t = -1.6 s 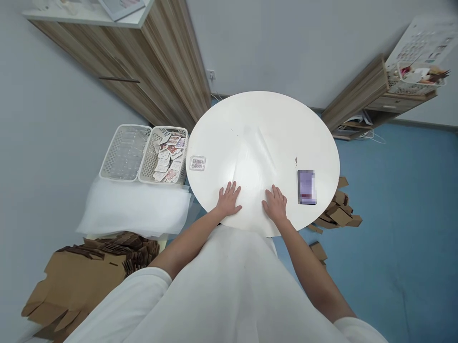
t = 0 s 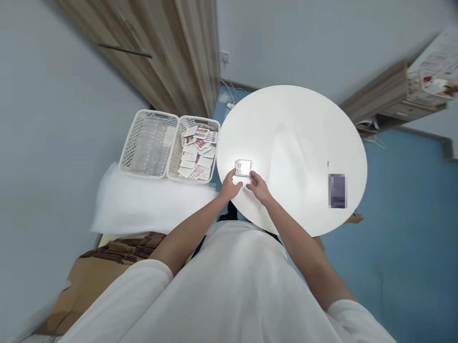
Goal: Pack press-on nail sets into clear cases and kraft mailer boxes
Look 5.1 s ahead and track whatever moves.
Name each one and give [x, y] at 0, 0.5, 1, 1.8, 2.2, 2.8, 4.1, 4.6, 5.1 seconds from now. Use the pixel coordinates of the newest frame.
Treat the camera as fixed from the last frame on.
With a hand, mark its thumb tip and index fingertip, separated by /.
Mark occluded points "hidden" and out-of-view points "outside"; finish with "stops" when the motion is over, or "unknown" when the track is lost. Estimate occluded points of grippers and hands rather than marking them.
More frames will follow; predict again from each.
clear case of press-on nails: [243, 168] [283, 198] [283, 196] [281, 202] [281, 202] [281, 202] hidden hidden hidden
white foam wrapping sheet: [288, 173] [288, 173] [288, 173] [288, 173] [285, 185] [285, 182] [280, 189] [281, 185] [277, 183]
left hand: [241, 183]/[235, 169] [277, 213]/[279, 198] [281, 215]/[278, 199] [270, 219]/[272, 210] [265, 221]/[265, 215] [264, 209]/[264, 209] [269, 228]/[273, 218] [277, 211]/[273, 208] [262, 198]/[258, 201]
right hand: [247, 185]/[251, 171] [288, 217]/[288, 204] [290, 218]/[287, 204] [290, 219]/[286, 217] [289, 225]/[286, 226] [298, 219]/[293, 219] [278, 230]/[280, 223] [289, 213]/[286, 213] [291, 204]/[286, 203]

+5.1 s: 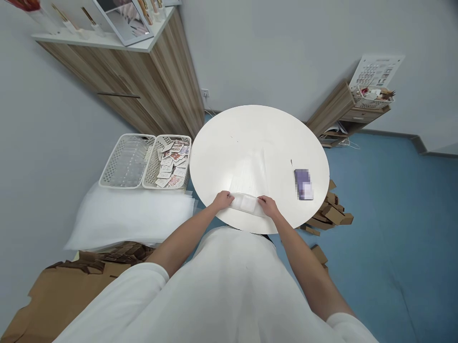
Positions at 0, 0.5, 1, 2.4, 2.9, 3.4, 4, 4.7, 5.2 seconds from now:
white foam wrapping sheet: [248, 184] [249, 184] [247, 193] [246, 189] [245, 192] [246, 201] [246, 200] [245, 196] [247, 197]
left hand: [233, 199]/[231, 202] [241, 210]/[247, 200] [243, 221]/[244, 211] [234, 203]/[240, 193] [239, 212]/[244, 201] [239, 223]/[244, 211] [240, 217]/[243, 210] [231, 197]/[225, 202] [235, 198]/[237, 189]
right hand: [260, 201]/[257, 201] [252, 211]/[251, 205] [251, 222]/[250, 214] [258, 206]/[253, 199] [251, 213]/[249, 205] [251, 225]/[250, 215] [252, 220]/[251, 214] [256, 197]/[253, 198] [262, 201]/[263, 193]

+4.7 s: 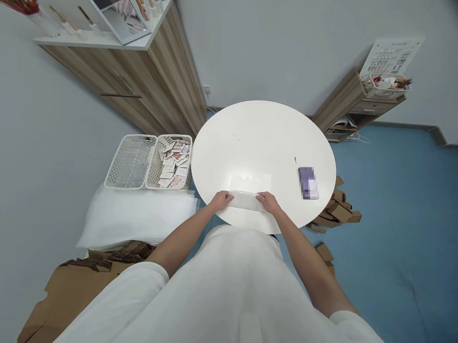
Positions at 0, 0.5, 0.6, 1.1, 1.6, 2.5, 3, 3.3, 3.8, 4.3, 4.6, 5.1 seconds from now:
white foam wrapping sheet: [247, 195] [249, 196] [251, 195] [249, 194] [247, 194] [240, 195] [238, 201] [237, 202] [243, 200] stops
left hand: [233, 197]/[226, 202] [236, 198]/[239, 189] [243, 205]/[249, 198] [247, 213]/[251, 201] [248, 220]/[255, 203] [232, 206]/[227, 195] [229, 205]/[221, 198] [227, 209]/[224, 210] [236, 211]/[235, 211] [240, 218]/[247, 216] [241, 213]/[245, 207] [240, 222]/[245, 207]
right hand: [258, 197]/[255, 197] [264, 201]/[265, 192] [264, 201]/[269, 191] [261, 204]/[265, 197] [259, 201]/[260, 198] [250, 208]/[251, 193] [246, 216]/[246, 200] [245, 218]/[246, 202] [244, 217]/[246, 202] [248, 209]/[248, 202] [249, 210]/[248, 202] [245, 221]/[243, 203]

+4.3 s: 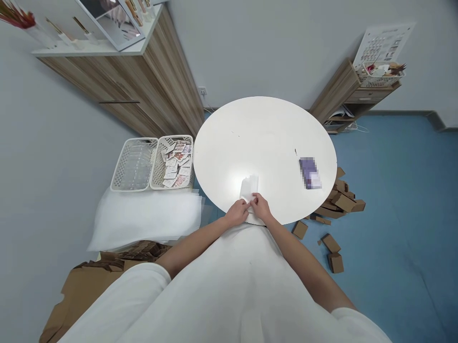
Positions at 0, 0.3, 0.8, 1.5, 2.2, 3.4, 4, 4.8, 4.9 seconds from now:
white foam wrapping sheet: [248, 193] [249, 193] [249, 192] [249, 196] [250, 194] [243, 188] [208, 162] stops
left hand: [245, 212]/[252, 209] [246, 206]/[250, 201] [245, 216]/[249, 200] [244, 207]/[247, 204] [244, 202]/[247, 195] [239, 198]/[236, 192] [210, 177]/[203, 167] [215, 191]/[205, 180] [217, 198]/[210, 188]
right hand: [253, 202]/[252, 195] [254, 203]/[252, 195] [250, 214]/[247, 197] [254, 209]/[251, 204] [254, 195]/[254, 186] [247, 202]/[248, 190] [208, 174]/[213, 164] [226, 187]/[228, 179] [233, 191]/[233, 186]

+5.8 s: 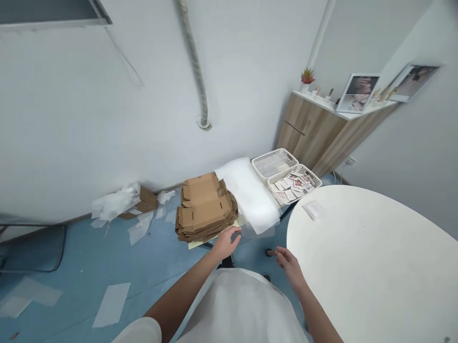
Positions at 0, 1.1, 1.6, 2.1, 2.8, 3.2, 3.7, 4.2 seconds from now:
kraft mailer box blank: [203, 203] [205, 204] [205, 203] [206, 202] [206, 202] [206, 201] [207, 205] [226, 209]
left hand: [240, 236]/[243, 231] [196, 226]/[197, 216] [204, 227]/[202, 216] [205, 226]/[205, 222] [196, 217]/[197, 222] [196, 224]/[198, 228] [197, 224]/[199, 222] [200, 207]/[195, 194]
right hand: [278, 253]/[276, 249] [225, 218]/[225, 212] [219, 208]/[223, 203] [222, 209]/[225, 204] [205, 237]/[207, 231] [224, 204]/[230, 198] [226, 215]/[229, 209] [243, 211]/[249, 210]

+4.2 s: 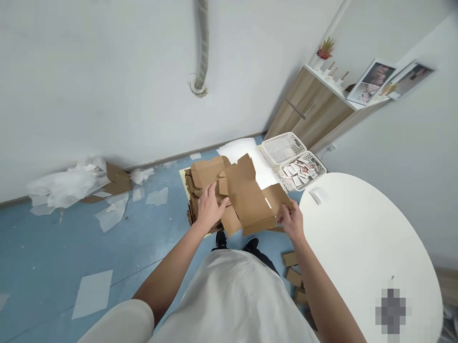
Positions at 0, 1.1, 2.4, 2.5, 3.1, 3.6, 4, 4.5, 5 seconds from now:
kraft mailer box blank: [250, 198] [373, 278] [353, 254] [354, 255] [344, 251] [343, 249] [341, 251] [336, 250] [334, 249]
left hand: [226, 198]/[216, 182] [325, 253]/[325, 252] [326, 238]/[328, 225] [330, 246]/[333, 232] [324, 257]/[329, 258] [321, 250]/[341, 245] [317, 254]/[338, 248] [310, 238]/[310, 218] [309, 233]/[310, 226]
right hand: [283, 205]/[283, 201] [403, 320]/[393, 314] [367, 293]/[373, 294] [371, 290]/[379, 292] [368, 264]/[364, 259] [364, 271]/[360, 265] [332, 271]/[346, 260] [327, 273]/[345, 258] [324, 271]/[343, 258]

